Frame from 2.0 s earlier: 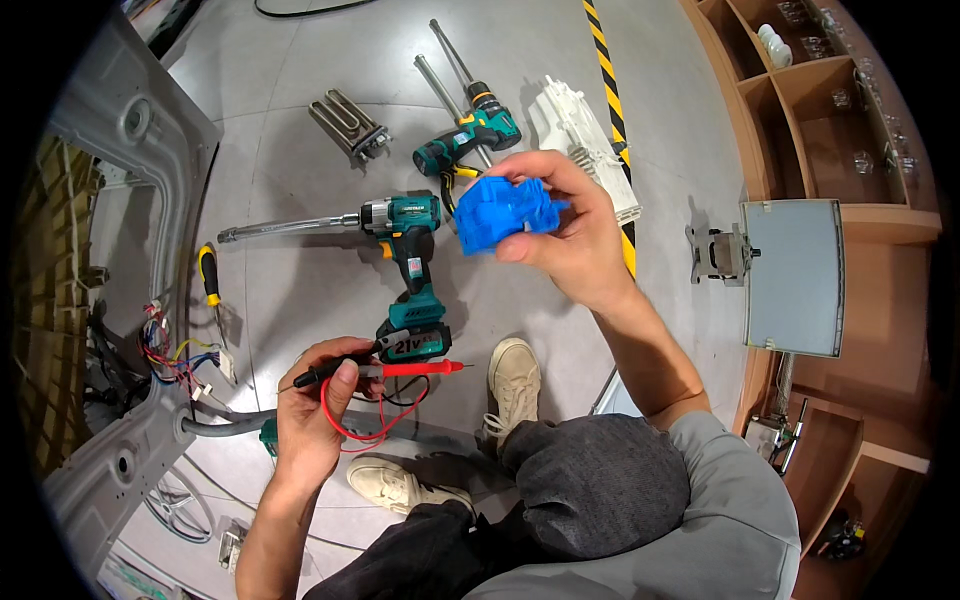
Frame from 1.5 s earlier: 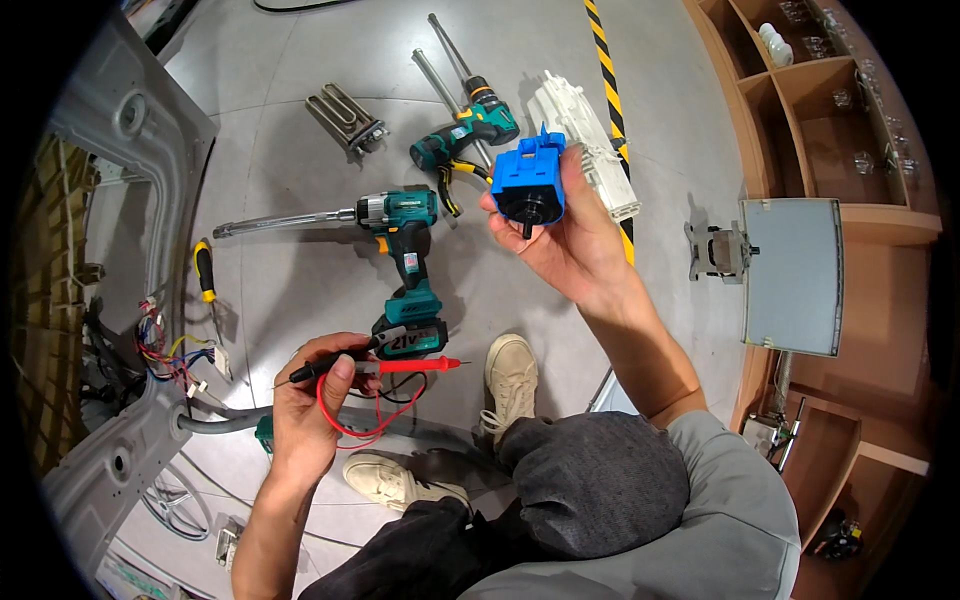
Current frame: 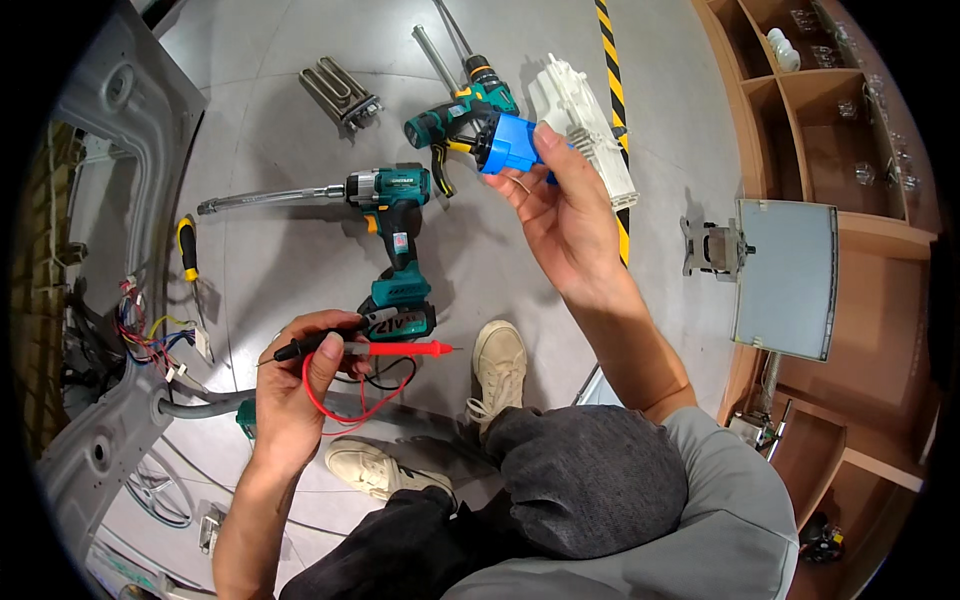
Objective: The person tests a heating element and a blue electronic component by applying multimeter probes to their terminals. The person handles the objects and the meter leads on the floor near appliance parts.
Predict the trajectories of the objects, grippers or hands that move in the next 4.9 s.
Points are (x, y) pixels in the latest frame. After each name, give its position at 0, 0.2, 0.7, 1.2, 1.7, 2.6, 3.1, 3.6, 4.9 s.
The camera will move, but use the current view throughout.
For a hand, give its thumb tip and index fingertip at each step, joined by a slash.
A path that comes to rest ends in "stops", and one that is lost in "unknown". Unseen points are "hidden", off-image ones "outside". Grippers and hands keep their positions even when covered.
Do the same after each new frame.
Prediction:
blue plastic sensor component: (510, 144) (509, 148) (509, 152) (468, 185) (466, 186) (451, 204) (436, 222) (375, 291) (367, 303)
red multimeter probe: (401, 348) (401, 348) (401, 347) (395, 341) (370, 323) (340, 404) (344, 402) (344, 379) (366, 416)
black multimeter probe: (321, 339) (320, 339) (322, 336) (309, 334) (273, 324) (294, 323) (293, 324) (295, 293) (332, 325)
left hand: (338, 337)/(350, 319) (337, 336)/(349, 317) (341, 334)/(351, 316) (327, 330)/(343, 311) (269, 336)/(290, 290) (307, 322)/(334, 347) (305, 321)/(330, 349) (309, 280)/(350, 286) (320, 303)/(368, 318)
right hand: (549, 131)/(529, 134) (549, 129)/(531, 139) (559, 138)/(520, 138) (469, 224)/(474, 146) (464, 230)/(473, 149) (450, 250)/(462, 164) (440, 265)/(442, 190) (390, 325)/(375, 258) (355, 362)/(337, 249)

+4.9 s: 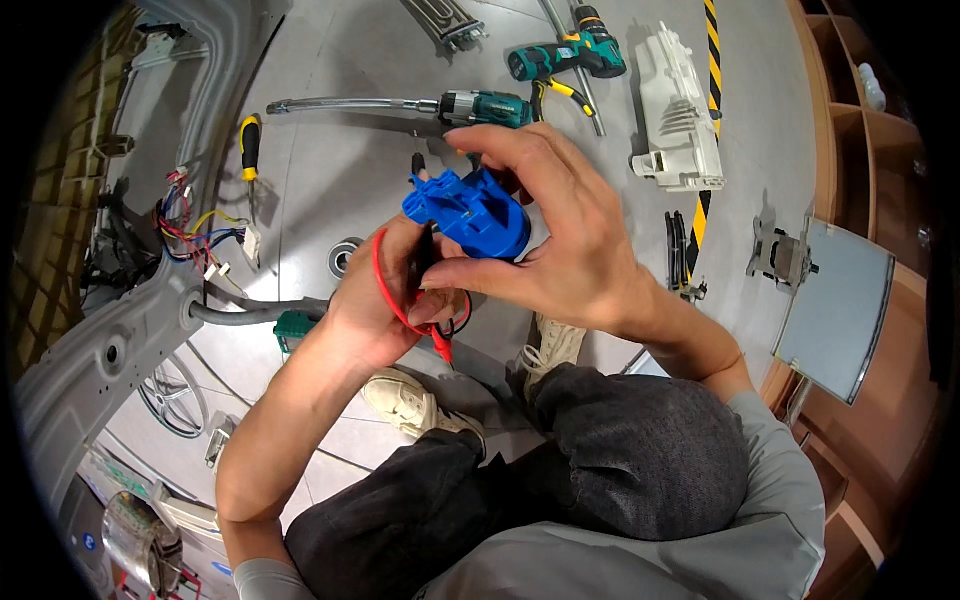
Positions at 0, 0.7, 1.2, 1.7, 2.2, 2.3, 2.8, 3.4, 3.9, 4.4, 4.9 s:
blue plastic sensor component: (471, 213) (434, 203) (525, 193) (504, 256) (508, 267) (504, 265) (511, 263) (519, 285) (521, 287) (529, 242) (517, 239)
red multimeter probe: (439, 340) (435, 337) (417, 346) (392, 358) hidden hidden hidden hidden hidden hidden (358, 295)
black multimeter probe: (420, 232) (403, 248) (355, 223) (377, 214) (362, 216) (362, 211) (372, 202) (374, 224) (382, 219) (333, 225) (312, 168)
left hand: (412, 205)/(461, 232) (407, 191)/(455, 208) (402, 232)/(406, 243) (448, 245)/(461, 206) (455, 271)/(455, 209) (451, 254)/(456, 207) (441, 230)/(467, 221) (462, 279)/(476, 226) (471, 280)/(480, 224) (397, 279)/(381, 221) (336, 170)/(360, 172)
right hand: (444, 276)/(459, 141) (452, 272)/(455, 158) (513, 233)/(512, 148) (486, 255)/(496, 232) (476, 260)/(500, 244) (476, 261)/(501, 242) (486, 256)/(505, 231) (505, 281)/(531, 279) (505, 283)/(537, 277) (503, 281)/(516, 191) (514, 298)/(463, 210)

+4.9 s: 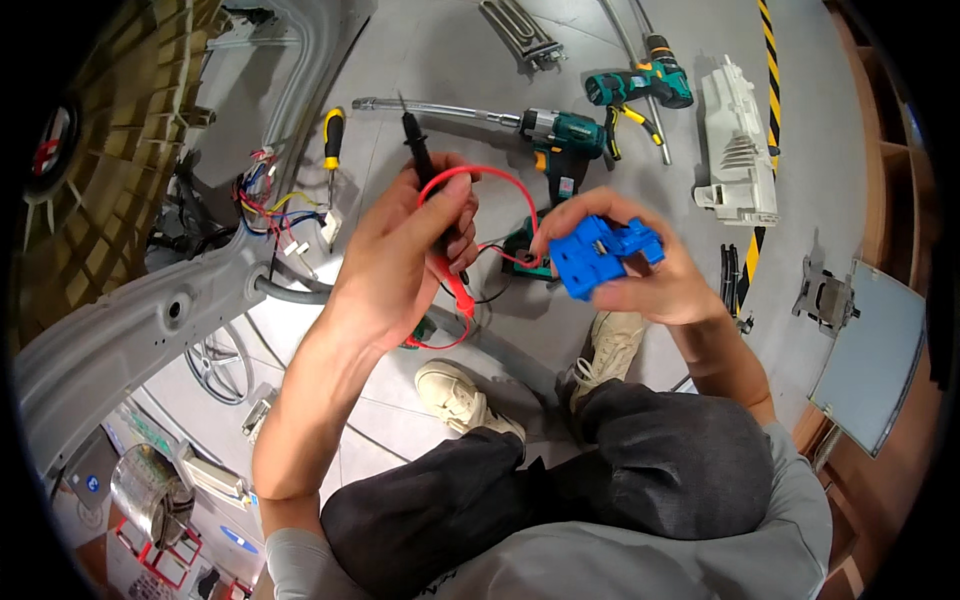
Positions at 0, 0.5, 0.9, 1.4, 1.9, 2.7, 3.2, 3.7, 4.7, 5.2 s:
blue plastic sensor component: (600, 253) (525, 323) (586, 290) (617, 283) (626, 288) (618, 281) (630, 281) (600, 299) (595, 263) (601, 264)
red multimeter probe: (453, 285) (481, 261) (604, 209) (631, 200) (625, 201) (610, 176) (615, 200) (593, 237) (581, 185) (606, 153)
black multimeter probe: (423, 165) (445, 170) (478, 223) (537, 301) (564, 291) hidden hidden (561, 294) (534, 319) (543, 328)
left hand: (447, 170)/(466, 176) (440, 164)/(476, 209) (454, 220)/(459, 247) (515, 326)/(523, 275) (520, 314)/(536, 258) (527, 317)/(538, 256) (546, 283)/(541, 258) (576, 325)/(573, 278) (572, 299)/(581, 265) (584, 296)/(599, 274)
right hand: (592, 305)/(555, 223) (522, 357)/(495, 309) (570, 336)/(546, 271) (595, 340)/(574, 262) (608, 343)/(581, 261) (583, 333)/(559, 256) (623, 326)/(598, 258) (607, 334)/(570, 277) (602, 303)/(540, 223) (615, 306)/(566, 173)

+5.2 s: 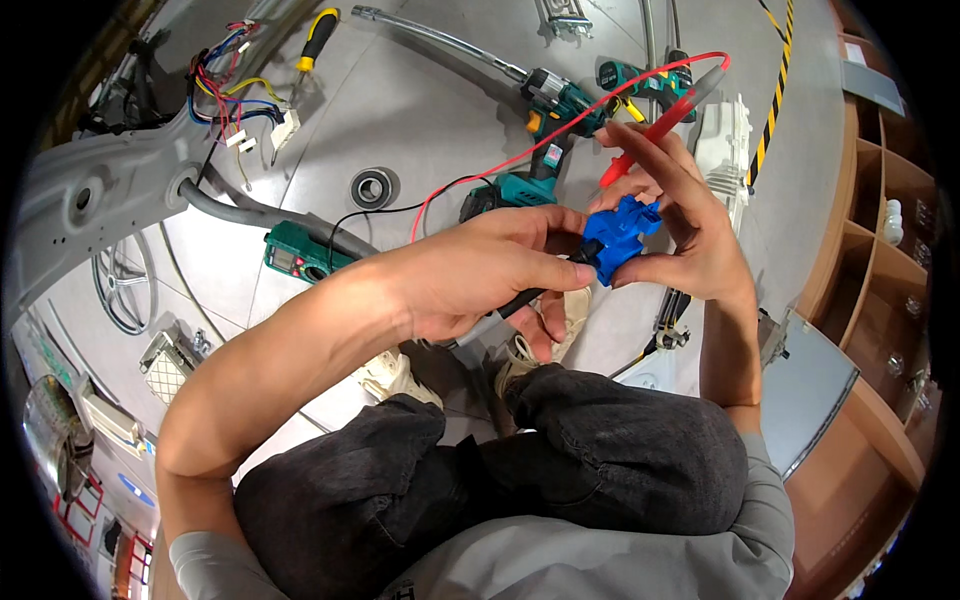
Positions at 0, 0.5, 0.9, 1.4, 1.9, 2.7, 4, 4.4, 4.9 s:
blue plastic sensor component: (617, 237) (621, 199) (620, 162) (604, 149) (601, 137) (590, 147) (565, 189) stops
red multimeter probe: (660, 127) (640, 102) (766, 142) (710, 223) (701, 213) (688, 193) (624, 228) stops
black multimeter probe: (533, 292) (555, 283) (565, 252) (588, 185) (590, 183) (574, 178) hidden hidden hidden
left hand: (601, 265)/(602, 248) (618, 231)/(624, 218) (620, 198)/(624, 192) (625, 192)/(618, 179) (625, 193)/(599, 161) (608, 192)/(603, 180) (590, 229)/(574, 197) (580, 234)/(563, 204) (568, 236)/(557, 199)
right hand: (614, 286)/(610, 131) (629, 233)/(614, 98) (722, 156)/(787, 100) (644, 211)/(671, 150) (646, 194)/(710, 143) (631, 183)/(705, 132) (597, 222)/(615, 177) (583, 228)/(591, 184) (592, 220)/(598, 184)

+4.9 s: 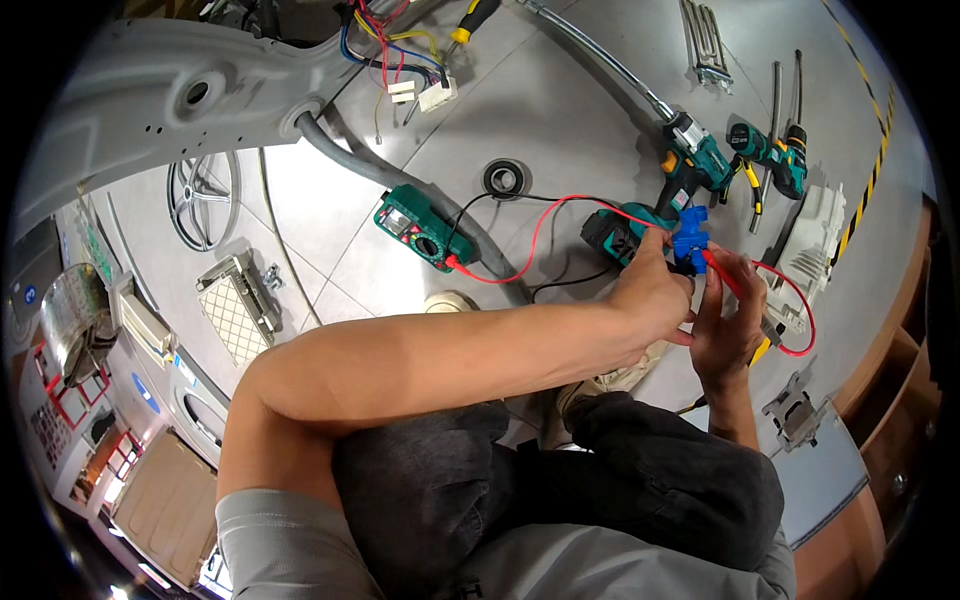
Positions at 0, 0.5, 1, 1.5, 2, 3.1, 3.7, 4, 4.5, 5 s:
blue plastic sensor component: (690, 240) (681, 229) (698, 224) (729, 217) (741, 240) (753, 239) (749, 238) (745, 236) (761, 243) (754, 236)
red multimeter probe: (735, 291) (777, 260) (741, 236) (771, 227) (783, 230) (798, 261) (792, 262) stops
black multimeter probe: hidden (660, 245) (646, 282) (688, 294) (732, 284) (713, 360) (704, 330) (704, 316) (710, 299) (704, 289)
left hand: (690, 285)/(684, 246) (687, 274)/(672, 236) (691, 260)/(685, 237) (707, 274)/(735, 258) (686, 269)/(781, 263) (733, 311)/(765, 296) (740, 302)/(749, 271) (734, 289)/(738, 262) (750, 283)/(738, 248) (749, 272)/(736, 237)
right hand: (713, 276)/(733, 249) (724, 266)/(732, 232) (691, 255)/(700, 226) (726, 249)/(720, 228) (753, 267)/(729, 235) (734, 278)/(750, 238) (734, 279)/(746, 243) (731, 279)/(743, 242) (730, 274)/(745, 242) (724, 273)/(745, 236)

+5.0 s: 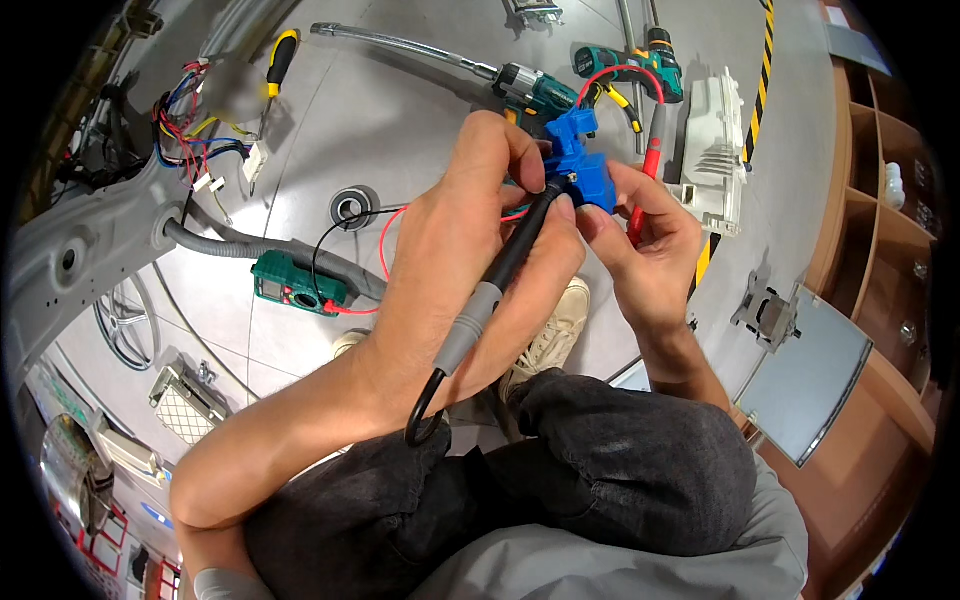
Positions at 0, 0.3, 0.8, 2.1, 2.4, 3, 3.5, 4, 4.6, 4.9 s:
blue plastic sensor component: (578, 162) (570, 163) (548, 164) (536, 219) (539, 219) (527, 217) (535, 212) (527, 192) (529, 191) hidden
red multimeter probe: (648, 169) (641, 169) (665, 175) (594, 207) (577, 220) (547, 211) (569, 203) (554, 207) (562, 211) (555, 202)
black multimeter probe: (510, 258) (506, 254) (519, 217) (509, 258) (514, 267) (507, 246) (504, 226) (510, 231) (524, 234) (516, 229)
left hand: (565, 211)/(533, 178) (555, 204)/(522, 161) (537, 198)/(511, 161) (524, 250)/(518, 194) (532, 250)/(527, 198) (527, 241)/(508, 199) (522, 221)/(518, 213) (528, 224)/(521, 217) stops
right hand: (566, 219)/(584, 165) (559, 223)/(583, 162) (666, 183)/(630, 138) (554, 224)/(557, 201) (549, 230)/(551, 208) (536, 230)/(531, 208) (548, 217)/(543, 200) (536, 217)/(535, 198) stops

